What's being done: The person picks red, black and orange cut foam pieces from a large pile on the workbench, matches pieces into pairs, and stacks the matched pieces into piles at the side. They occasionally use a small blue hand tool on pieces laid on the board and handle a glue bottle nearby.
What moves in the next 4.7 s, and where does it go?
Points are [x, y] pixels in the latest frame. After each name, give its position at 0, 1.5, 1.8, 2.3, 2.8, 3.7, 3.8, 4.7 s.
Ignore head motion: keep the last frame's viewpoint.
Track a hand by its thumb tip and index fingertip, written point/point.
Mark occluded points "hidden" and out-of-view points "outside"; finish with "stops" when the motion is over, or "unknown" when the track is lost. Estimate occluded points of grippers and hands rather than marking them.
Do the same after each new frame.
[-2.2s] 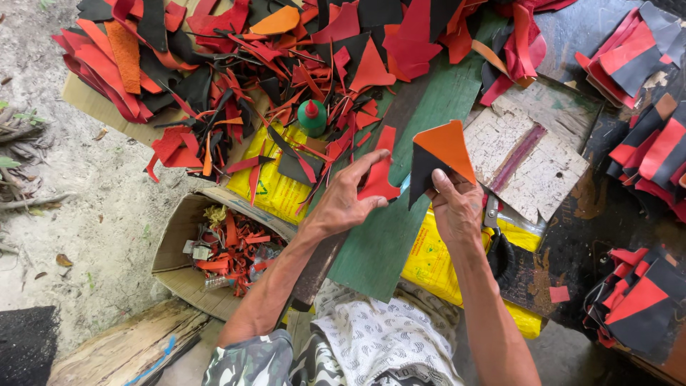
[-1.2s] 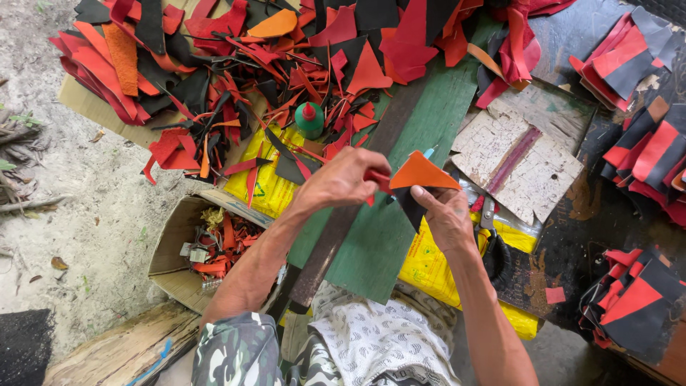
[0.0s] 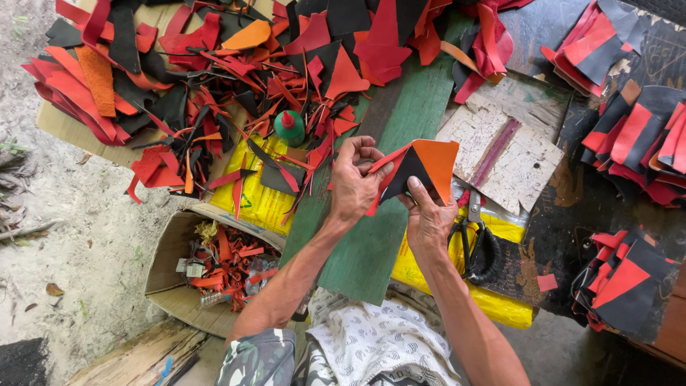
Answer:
red foam piece: [387, 172] [517, 174] [512, 160] [525, 154] [524, 162] [516, 155] [515, 156] [519, 160]
black and orange foam piece: [424, 169] [492, 181] [495, 176] [495, 179] [500, 177] [498, 178] [498, 177] [504, 180]
left hand: [391, 163]/[372, 140] [515, 165]/[528, 160] [519, 145]/[528, 142] [514, 138]/[530, 142] [512, 151]/[531, 150] [495, 138]/[500, 138] [494, 138]/[500, 137] [496, 152]/[510, 143]
right hand: [412, 181]/[427, 166] [503, 204]/[512, 190] [499, 205]/[508, 180] [501, 211]/[504, 174] [504, 203]/[508, 179] [503, 204]/[508, 179] [504, 204]/[509, 178] [506, 214]/[518, 187]

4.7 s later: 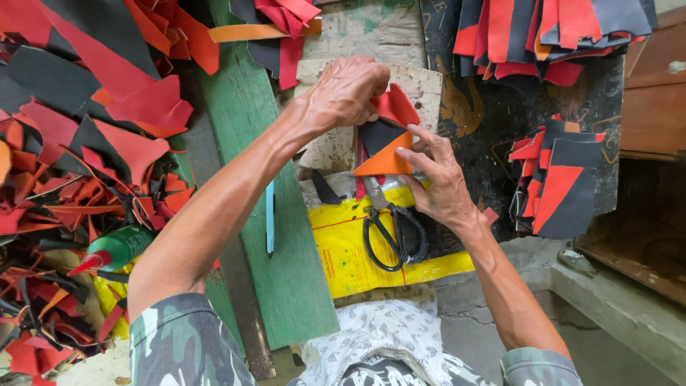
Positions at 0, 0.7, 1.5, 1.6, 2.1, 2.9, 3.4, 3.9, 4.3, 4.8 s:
red foam piece: [394, 106] [396, 101] [387, 103] [386, 102] [387, 101] [385, 101] [389, 102] [386, 95] [389, 93] [380, 99]
left hand: [366, 110]/[374, 91] [366, 101]/[373, 88] [345, 85]/[346, 79] [341, 84]/[341, 78] [345, 77]/[336, 71] [338, 100]/[343, 95] [348, 136]/[355, 114] [337, 85]/[336, 82] [360, 131]/[371, 106] [358, 141]/[367, 113]
right hand: [404, 181]/[399, 152] [393, 161]/[394, 119] [395, 160]/[389, 120] [395, 159]/[387, 120] [397, 159]/[388, 119] [397, 160]/[385, 111] [398, 158]/[386, 110] [401, 157]/[386, 105] [397, 155]/[392, 100] [398, 156]/[392, 117]

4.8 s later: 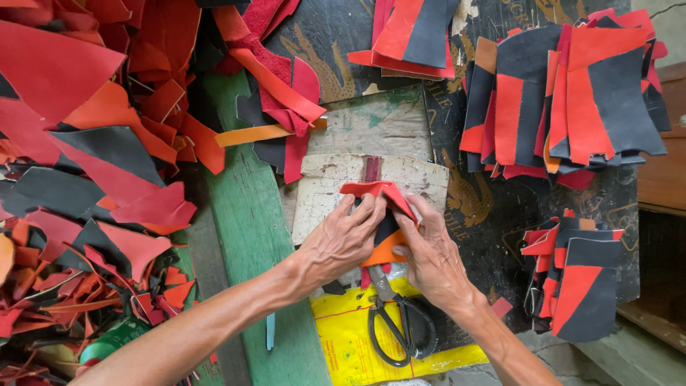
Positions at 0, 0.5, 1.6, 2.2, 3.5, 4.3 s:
red foam piece: [384, 193] [393, 192] [396, 204] [389, 200] [389, 203] [381, 204]
black and orange foam piece: [386, 239] [391, 236] [398, 246] [394, 243] [388, 258] [388, 249]
left hand: [361, 235]/[371, 207] [360, 238]/[370, 211] [365, 265]/[371, 237] [382, 260]/[379, 226] [366, 256]/[350, 229] [374, 265]/[361, 247]
right hand: [402, 249]/[396, 213] [400, 251]/[414, 198] [414, 278]/[402, 226] [423, 256]/[404, 228] [433, 240]/[411, 211] [402, 222]/[411, 209]

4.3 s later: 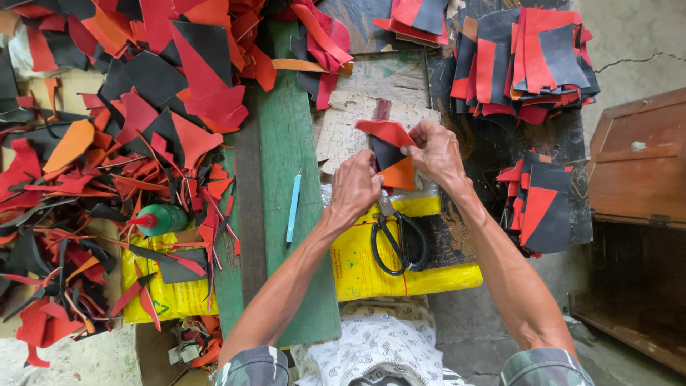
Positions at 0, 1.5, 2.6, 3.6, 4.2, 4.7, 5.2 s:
red foam piece: [388, 132] [393, 156] [390, 156] [389, 158] [390, 162] [389, 162] [398, 168]
black and orange foam piece: [392, 164] [343, 166] [344, 168] [348, 171] [352, 173] [350, 171] [364, 183]
left hand: [380, 177]/[370, 163] [361, 189]/[354, 169] [364, 192]/[356, 172] [362, 193]/[357, 174] [363, 197]/[357, 179] [362, 192]/[356, 176] [358, 189]/[358, 173]
right hand: [404, 147]/[412, 137] [378, 190]/[379, 172] [377, 194]/[377, 171] [374, 194]/[377, 173] [374, 194]/[379, 174] [373, 196]/[381, 172] [382, 201]/[390, 179]

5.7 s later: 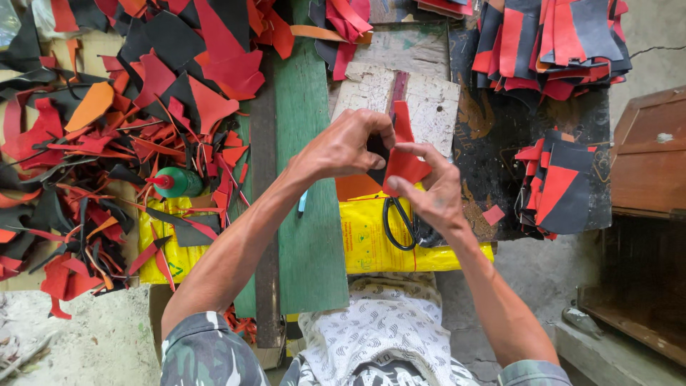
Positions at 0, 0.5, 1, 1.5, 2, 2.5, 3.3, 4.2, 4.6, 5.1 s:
red foam piece: [404, 153] [404, 154] [400, 155] [401, 158] [402, 159] [396, 161] [394, 165] [392, 170] stops
black and orange foam piece: [367, 172] [368, 173] [364, 177] [363, 180] [365, 182] [362, 183] [362, 185] [362, 188] stops
right hand: [388, 183]/[397, 151] [393, 170]/[402, 149] [386, 169]/[394, 148] [392, 169]/[400, 147] [396, 170]/[403, 147] [390, 171]/[395, 150] [391, 163]/[400, 142] stops

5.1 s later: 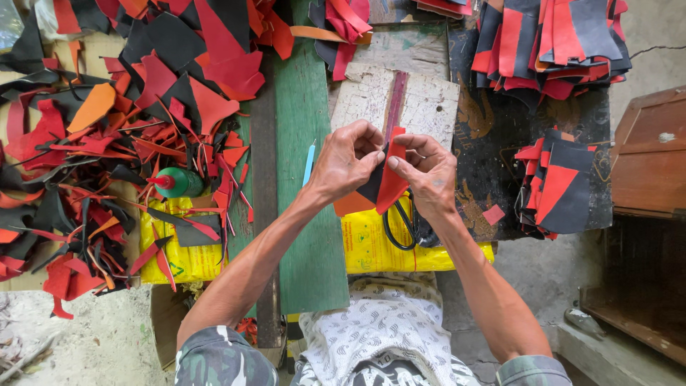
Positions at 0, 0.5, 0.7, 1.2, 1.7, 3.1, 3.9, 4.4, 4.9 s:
red foam piece: [392, 172] [393, 172] [392, 171] [391, 171] [387, 174] [360, 151] [363, 135] [432, 103] [442, 104]
black and orange foam piece: [363, 191] [365, 189] [364, 187] [366, 186] [366, 196] [361, 194] [355, 174] [424, 140] [434, 138]
light blue craft knife: [309, 166] [309, 166] [309, 166] [309, 166] [309, 166] hidden [249, 199] [229, 252] [237, 246]
left hand: [379, 154]/[379, 146] [383, 148]/[376, 144] [382, 149]/[374, 146] [383, 150]/[374, 146] [374, 154]/[372, 156] [341, 144]/[324, 125] [277, 196]/[268, 183] [248, 250]/[243, 238] [249, 246]/[244, 235]
right hand: [391, 161]/[397, 142] [395, 156]/[401, 138] [394, 157]/[399, 140] [394, 153]/[407, 128] [385, 155]/[403, 140] [371, 168]/[372, 147] [373, 154]/[378, 145] [443, 117]/[452, 104] [460, 108]/[461, 106]

